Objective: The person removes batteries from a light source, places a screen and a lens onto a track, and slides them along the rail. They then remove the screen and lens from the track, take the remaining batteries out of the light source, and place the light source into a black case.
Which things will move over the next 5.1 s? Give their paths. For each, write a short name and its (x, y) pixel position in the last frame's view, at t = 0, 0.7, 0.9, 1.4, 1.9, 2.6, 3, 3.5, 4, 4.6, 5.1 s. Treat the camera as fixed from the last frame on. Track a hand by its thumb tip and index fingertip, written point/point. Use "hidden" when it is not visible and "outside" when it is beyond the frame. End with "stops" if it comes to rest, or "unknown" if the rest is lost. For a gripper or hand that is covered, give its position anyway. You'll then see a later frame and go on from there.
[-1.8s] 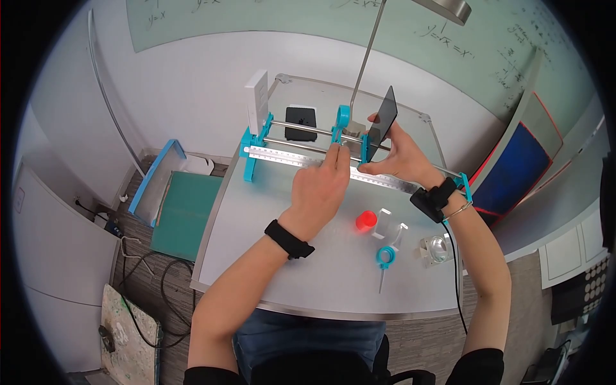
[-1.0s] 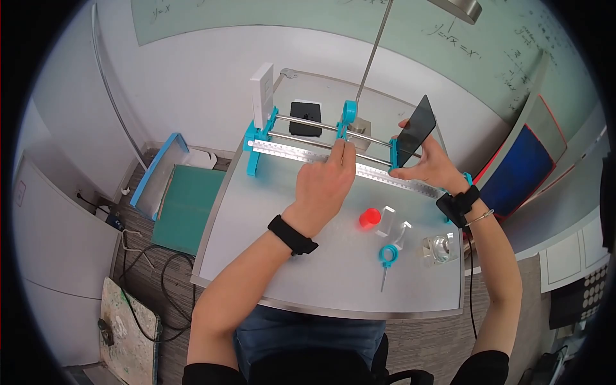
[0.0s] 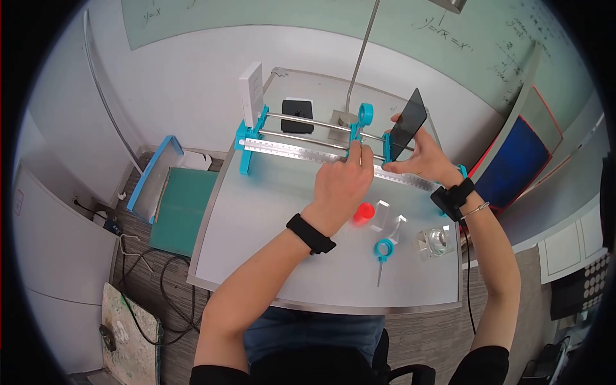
dark translucent screen plate: (408, 123) (428, 133) (428, 133) (428, 133) (452, 144) (464, 147) (469, 148) (481, 156) (486, 157) (489, 162) (496, 156)
blue ring lens on sliding mount: (364, 117) (370, 120) (390, 126) (403, 131) (402, 131) (434, 143) (433, 142) (434, 143) (453, 151) (448, 148) (467, 157)
blue sliding screen holder: (387, 147) (405, 155) (405, 154) (405, 150) (429, 163) (439, 165) (443, 166) (456, 171) (457, 171) (462, 176) (466, 173)
left hand: (349, 173)/(357, 149) (354, 172)/(363, 154) (374, 176)/(380, 162) (385, 183)/(393, 167) (383, 182)/(392, 165) (415, 187)/(425, 173) (411, 191)/(425, 170) (413, 185)/(425, 171) (432, 191)/(445, 176) (427, 187)/(439, 175) (446, 195)/(454, 184)
right hand: (387, 169)/(394, 121) (405, 175)/(411, 129) (407, 175)/(410, 127) (407, 173)/(412, 127) (432, 183)/(435, 138) (440, 186)/(443, 141) (441, 186)/(445, 145) (454, 190)/(457, 150) (454, 190)/(458, 151) (460, 194)/(463, 157) (465, 190)/(467, 150)

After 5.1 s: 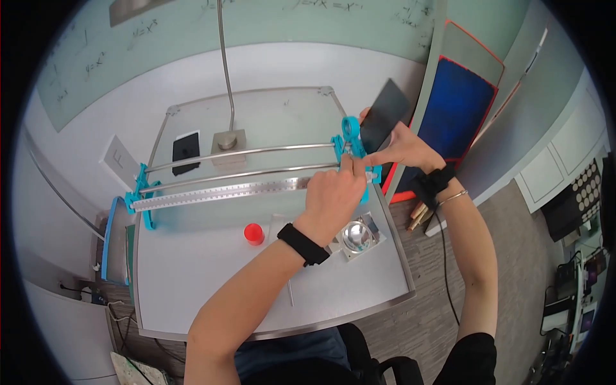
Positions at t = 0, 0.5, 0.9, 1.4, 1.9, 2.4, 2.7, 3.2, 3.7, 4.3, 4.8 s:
dark translucent screen plate: (383, 116) (418, 116) (296, 85) (299, 124) (306, 134) hidden hidden hidden (237, 141) stops
black plate with pinhole: (186, 153) (186, 153) (186, 153) (186, 153) (186, 153) (186, 153) (198, 152) (199, 134) (202, 112) (189, 206) (159, 146)
blue ring lens on sliding mount: (349, 131) (337, 132) (169, 154) (133, 162) stops
blue sliding screen holder: (359, 149) (344, 150) (198, 161) (162, 169) (162, 169) (163, 168) (161, 168) (159, 172) stops
left hand: (343, 184)/(348, 168) (354, 180)/(348, 176) (197, 190)/(198, 188) (162, 202)/(153, 188) (161, 203)/(150, 184) (158, 203)/(147, 184) (159, 203)/(149, 189) (159, 202)/(148, 190) (156, 205)/(144, 189) (155, 232)/(176, 223) (145, 208)/(128, 184)
right hand: (366, 170)/(359, 119) (390, 159)/(396, 114) (278, 144)/(297, 93) (296, 152)/(327, 132) (296, 150)/(327, 141) (171, 158)/(191, 146) (173, 158)/(193, 148) (181, 159)/(198, 148) (187, 105)/(200, 106) (154, 245)/(151, 201) (138, 199)/(143, 134)

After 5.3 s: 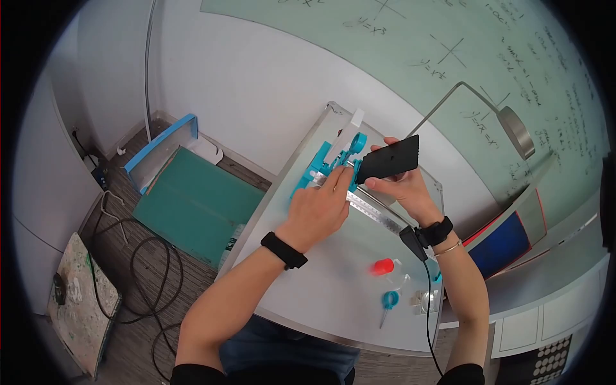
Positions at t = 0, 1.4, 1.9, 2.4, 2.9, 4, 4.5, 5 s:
black plate with pinhole: (389, 159) (381, 155) (385, 159) (405, 173) (406, 172) (426, 191) stops
blue ring lens on sliding mount: (356, 145) (360, 146) (368, 153) (366, 151) (381, 164) (380, 162) (401, 178) (400, 178)
blue sliding screen holder: (354, 174) (355, 175) (359, 178) (381, 189) (382, 188) (399, 206) stops
left hand: (343, 203)/(347, 169) (353, 205)/(353, 172) (358, 210)/(359, 178) (349, 208)/(351, 180) (365, 215)/(366, 195) (365, 213)/(367, 194) (384, 224)/(385, 210) (385, 224)/(385, 209)
right hand: (368, 184)/(384, 141) (355, 195)/(369, 160) (359, 198)/(372, 162) (374, 208)/(386, 171) (375, 208)/(388, 171) (397, 223)/(408, 188) stops

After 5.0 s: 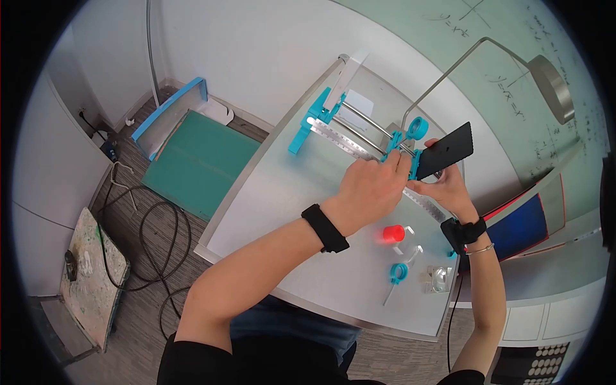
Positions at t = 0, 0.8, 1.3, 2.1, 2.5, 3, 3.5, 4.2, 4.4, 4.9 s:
black plate with pinhole: (446, 150) (457, 163) (458, 164) (459, 166) (472, 181) (471, 181) (472, 182) (472, 182) (472, 181) (477, 187)
blue ring lens on sliding mount: (415, 130) (413, 129) (416, 131) (423, 138) (424, 138) (442, 156) stops
blue sliding screen holder: (415, 165) (425, 175) (427, 177) (427, 178) (442, 191) (442, 191) (443, 191) (443, 191) (442, 191) (448, 196)
left hand: (395, 183)/(396, 165) (392, 178)/(395, 162) (395, 182)/(397, 166) (401, 188)/(405, 172) (402, 188)/(407, 171) (418, 202)/(419, 193) stops
right hand: (410, 186)/(425, 145) (421, 196)/(436, 156) (422, 197)/(438, 157) (423, 199)/(438, 159) (438, 211)/(452, 172) (437, 212)/(452, 172) (437, 212)/(452, 173) (437, 212)/(453, 172) (438, 213)/(453, 173) (444, 217)/(458, 179)

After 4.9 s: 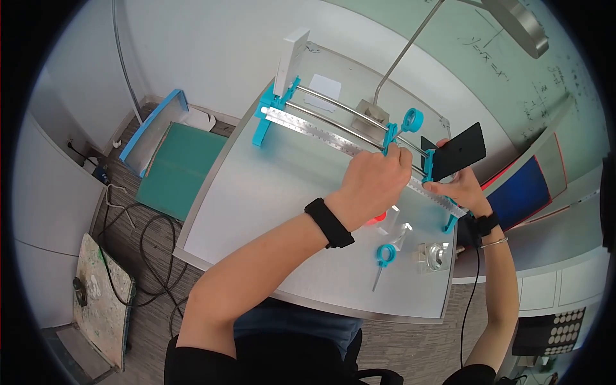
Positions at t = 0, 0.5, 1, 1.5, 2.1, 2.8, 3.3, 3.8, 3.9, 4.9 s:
black plate with pinhole: (459, 151) (460, 152) (460, 152) (460, 152) (465, 157) (467, 159) (467, 159) (467, 159) (469, 160) (472, 164)
blue ring lens on sliding mount: (410, 122) (419, 128) (421, 129) (423, 130) (421, 129) (436, 142) (436, 141) (436, 141) (436, 141) (448, 150)
blue sliding screen holder: (428, 166) (429, 166) (428, 165) (429, 165) (434, 169) (438, 167) (438, 166) (438, 166) (440, 168) (450, 180)
left hand: (389, 173)/(391, 168) (398, 176)/(399, 170) (400, 179)/(401, 171) (402, 180)/(403, 172) (401, 179)/(401, 173) (419, 189)/(420, 180) (420, 190)/(421, 182) (417, 192)/(420, 184) (416, 194)/(420, 184) (428, 195)/(438, 177)
right hand: (427, 189)/(437, 146) (427, 188)/(437, 145) (428, 189)/(437, 145) (427, 189)/(436, 145) (432, 192)/(442, 149) (436, 193)/(446, 151) (436, 193)/(446, 151) (435, 194)/(445, 151) (437, 195)/(448, 153) (447, 199)/(455, 160)

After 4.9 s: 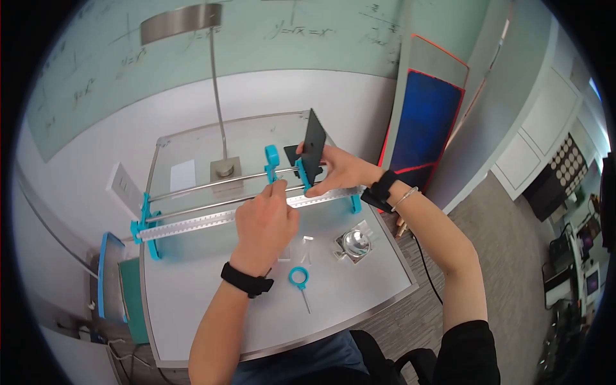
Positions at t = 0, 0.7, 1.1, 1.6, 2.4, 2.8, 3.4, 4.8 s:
black plate with pinhole: (314, 145) (329, 143) (328, 144) (330, 144) (347, 142) (352, 141) (365, 140) (306, 130)
blue ring lens on sliding mount: (272, 159) (273, 160) (300, 155) (302, 154) (320, 152) (323, 151) (324, 151) (164, 185)
blue sliding screen holder: (303, 176) (321, 173) (321, 173) (324, 173) (337, 171) (342, 170) (351, 170) (191, 195)
left hand: (283, 210)/(283, 187) (281, 208)/(284, 188) (308, 203)/(310, 183) (306, 203)/(310, 183) (319, 199)/(325, 180) (322, 199)/(327, 181) (326, 201)/(328, 184) (203, 219)/(197, 214)
right hand: (311, 196)/(298, 155) (329, 195)/(314, 154) (330, 195)/(315, 154) (332, 192)/(319, 154) (346, 190)/(331, 151) (351, 189)/(337, 151) (360, 186)/(345, 151) (296, 168)/(309, 133)

